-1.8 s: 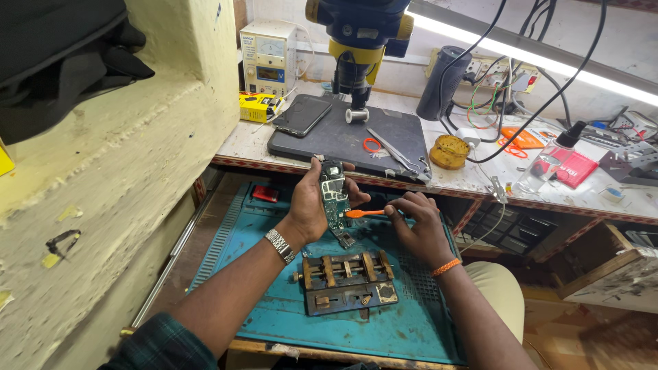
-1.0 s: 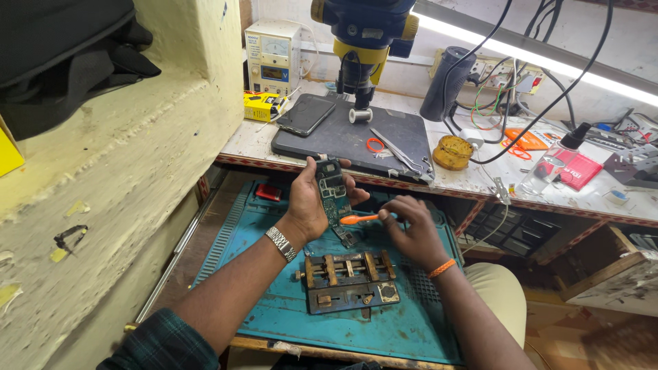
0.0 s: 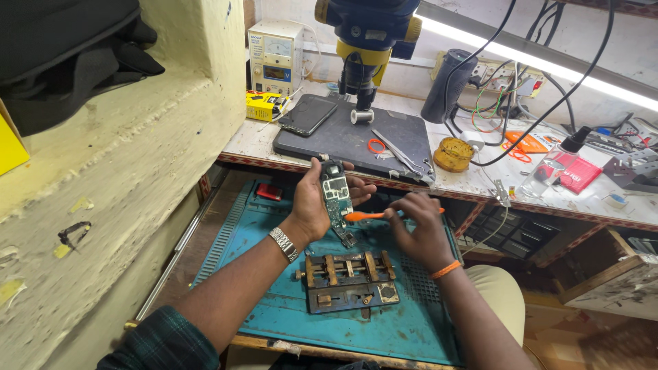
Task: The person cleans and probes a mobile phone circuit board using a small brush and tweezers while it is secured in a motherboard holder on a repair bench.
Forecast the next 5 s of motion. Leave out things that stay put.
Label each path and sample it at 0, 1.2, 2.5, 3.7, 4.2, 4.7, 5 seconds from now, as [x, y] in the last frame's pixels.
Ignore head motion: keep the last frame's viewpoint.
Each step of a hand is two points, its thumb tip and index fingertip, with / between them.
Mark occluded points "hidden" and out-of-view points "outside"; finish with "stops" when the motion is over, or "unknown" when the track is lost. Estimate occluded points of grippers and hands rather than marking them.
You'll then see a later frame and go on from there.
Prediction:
orange and blue toothbrush: [389, 215] [394, 207] [390, 208] [390, 207] [402, 204] stops
green keypad circuit board: [336, 191] [345, 197] [355, 206] stops
left hand: [311, 158]/[351, 167] [328, 160]/[366, 177] [343, 168]/[382, 185] [343, 169]/[379, 187] [341, 168]/[377, 183] [347, 172]/[383, 185] [347, 171]/[382, 184]
right hand: [385, 212]/[390, 213] [389, 203]/[393, 202] [389, 204]/[394, 203] [388, 204]/[393, 204] [397, 201]/[404, 202] stops

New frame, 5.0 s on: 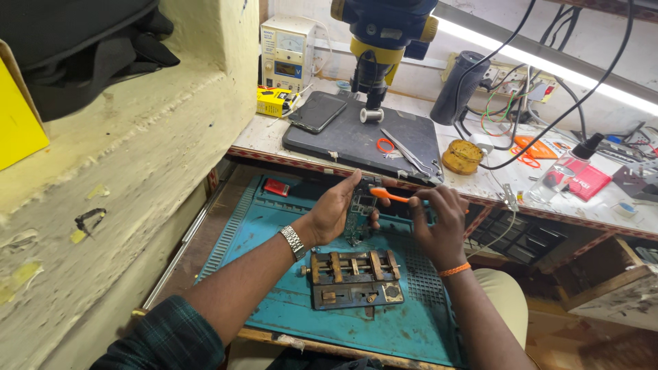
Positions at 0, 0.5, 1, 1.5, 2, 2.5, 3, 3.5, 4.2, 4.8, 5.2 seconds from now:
orange and blue toothbrush: [414, 201] [411, 203] [418, 201] [430, 195] [425, 197] [415, 200] [418, 199] [420, 199] [418, 200] [419, 199] [386, 235]
green keypad circuit board: [361, 207] [360, 206] [363, 209] [373, 210] [372, 213] [374, 215] [370, 211] [371, 209] [372, 208] [371, 207] [363, 194]
left hand: [358, 169]/[392, 184] [357, 169]/[391, 185] [357, 172]/[392, 192] [375, 192]/[382, 184] [376, 197]/[381, 184] [383, 202]/[388, 186] [374, 196]/[379, 181] [374, 196]/[379, 179] [375, 200]/[379, 177] [373, 196]/[377, 175] [365, 182]/[367, 163]
right hand: [410, 199]/[414, 199] [409, 200]/[414, 201] [413, 198]/[418, 199] [427, 191]/[433, 197] [421, 194]/[425, 196] [414, 196]/[418, 197] [415, 196]/[419, 198] [416, 195]/[419, 198] [416, 196]/[421, 197] [416, 196]/[420, 197] [387, 225]/[395, 221]

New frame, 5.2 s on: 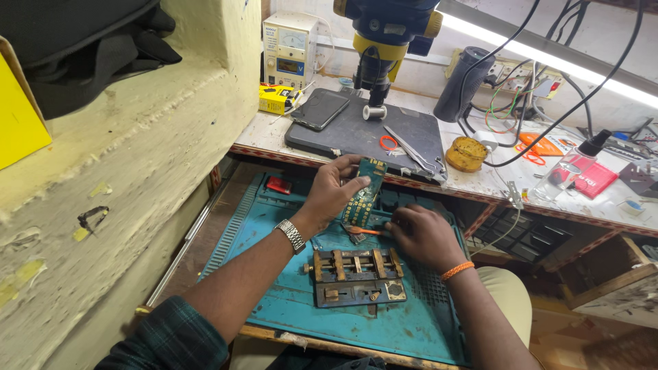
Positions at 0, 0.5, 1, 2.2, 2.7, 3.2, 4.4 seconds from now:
orange and blue toothbrush: [389, 233] [371, 237] [394, 227] [396, 228] [396, 228] [402, 212] [427, 197]
green keypad circuit board: [365, 192] [364, 193] [349, 207] hidden hidden hidden hidden
narrow C-shaped circuit board: [357, 236] [357, 236] [357, 236] [357, 236] [351, 228] [356, 226] [363, 202]
left hand: [368, 180]/[369, 161] [366, 179]/[370, 163] [346, 199]/[344, 192] [347, 223]/[334, 209] [337, 218]/[338, 216] [338, 213]/[344, 213] [363, 172]/[387, 184]
right hand: [390, 223]/[398, 220] [369, 235]/[380, 227] [396, 231]/[403, 223] [394, 224]/[403, 223] [393, 231]/[398, 222] [400, 213]/[405, 209] [421, 195]/[425, 186]

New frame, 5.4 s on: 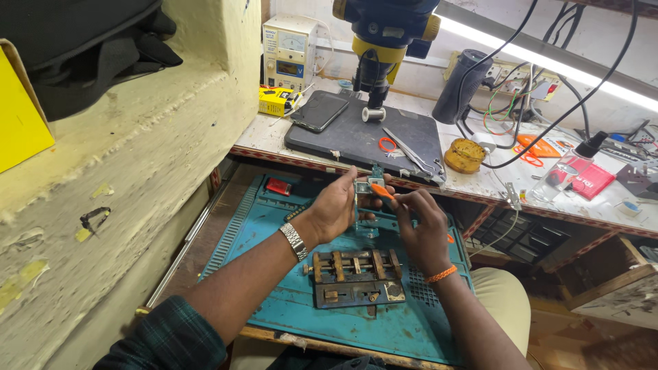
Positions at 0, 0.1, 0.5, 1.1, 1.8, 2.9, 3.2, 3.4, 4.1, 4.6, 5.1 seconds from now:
orange and blue toothbrush: [403, 207] [395, 206] [389, 206] [397, 203] [397, 209] [402, 206] [402, 202] [409, 201] [414, 200] [420, 200] [425, 200]
left hand: [354, 165]/[389, 179] [356, 172]/[391, 186] [359, 169]/[394, 179] [356, 165]/[391, 179] [351, 162]/[387, 172] [360, 166]/[394, 180] [361, 166]/[392, 181] [361, 166]/[392, 180] stops
right hand: [391, 204]/[395, 202] [386, 203]/[392, 202] [385, 205]/[389, 204] [390, 202]/[394, 202] [390, 208]/[396, 207] [396, 203]/[402, 204] [395, 203]/[400, 205] [400, 201]/[404, 202] [407, 199]/[412, 199] [412, 196]/[417, 197] [419, 193]/[424, 195]

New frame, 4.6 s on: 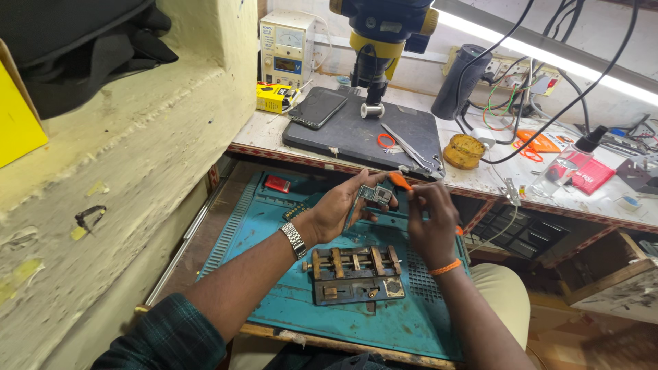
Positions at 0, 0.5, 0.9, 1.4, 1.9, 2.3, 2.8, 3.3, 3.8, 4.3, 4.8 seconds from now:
orange and blue toothbrush: [417, 196] [422, 197] [418, 195] [393, 208] [379, 221] [379, 219] [408, 206] [404, 208] [382, 219] [368, 226] [378, 218]
narrow C-shaped circuit board: [368, 197] [367, 197] [366, 196] [365, 196] [352, 175] [346, 168] [341, 164] [339, 163] [327, 166] [310, 168] [304, 168]
left hand: [364, 169]/[396, 177] [361, 167]/[394, 176] [362, 167]/[395, 176] [365, 167]/[395, 173] [339, 148]/[372, 155] [327, 140]/[363, 142] [321, 139]/[355, 138] [320, 136]/[351, 158] [316, 137]/[329, 176] [318, 138]/[321, 176] [313, 138]/[315, 173]
right hand: [409, 193]/[414, 193] [416, 190]/[422, 192] [410, 192]/[415, 193] [387, 206]/[389, 207] [374, 223]/[376, 220] [372, 219]/[374, 215] [396, 203]/[401, 205] [395, 203]/[399, 202] [369, 217]/[373, 214] [358, 227]/[361, 222] [366, 220]/[370, 218]

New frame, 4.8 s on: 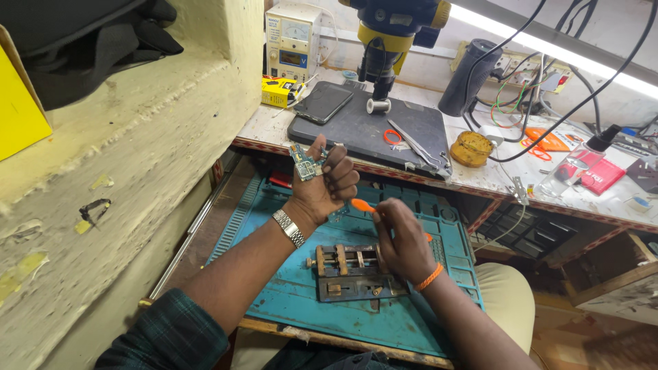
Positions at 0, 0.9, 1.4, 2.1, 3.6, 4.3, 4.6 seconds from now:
orange and blue toothbrush: [385, 216] [410, 206] [407, 206] [423, 211] [414, 252] stops
narrow C-shaped circuit board: [309, 163] [352, 176] [363, 192] stops
left hand: [319, 134]/[321, 169] [333, 139]/[376, 174] [354, 145]/[404, 189] [356, 146]/[392, 185] [360, 149]/[384, 192] stops
right hand: [372, 217]/[376, 215] [401, 203]/[405, 200] [397, 204]/[401, 202] [406, 199]/[413, 202] [523, 166]/[520, 179] [472, 158]/[474, 166] [469, 154]/[470, 158]

